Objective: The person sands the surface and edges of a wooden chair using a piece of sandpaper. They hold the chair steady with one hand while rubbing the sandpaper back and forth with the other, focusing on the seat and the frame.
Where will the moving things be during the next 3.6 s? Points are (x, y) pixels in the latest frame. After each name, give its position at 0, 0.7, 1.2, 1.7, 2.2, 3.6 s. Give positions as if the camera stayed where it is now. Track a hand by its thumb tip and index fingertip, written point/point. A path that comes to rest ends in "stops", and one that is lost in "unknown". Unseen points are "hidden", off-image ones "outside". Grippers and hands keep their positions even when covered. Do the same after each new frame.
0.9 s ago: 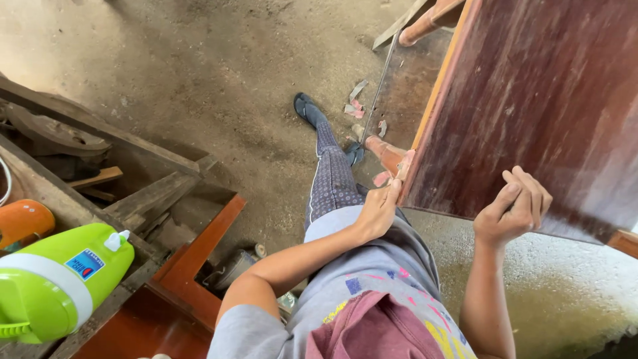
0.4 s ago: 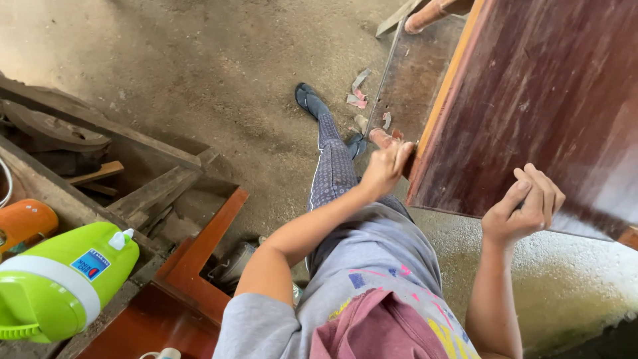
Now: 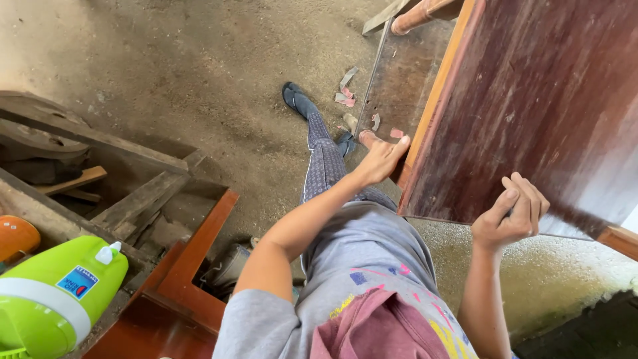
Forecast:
small pink-gray piece of sandpaper: (398, 135) (404, 140) (394, 133) (404, 142) (411, 145) hidden
left hand: (407, 139)/(388, 156) (392, 138)/(397, 141) (405, 136)/(397, 152) (406, 131)/(405, 157) (404, 134)/(407, 148) unknown
right hand: (517, 191)/(506, 178) (506, 180)/(500, 176) (504, 172)/(501, 171) (504, 173)/(502, 170) (503, 175)/(502, 170) (507, 177)/(505, 173)

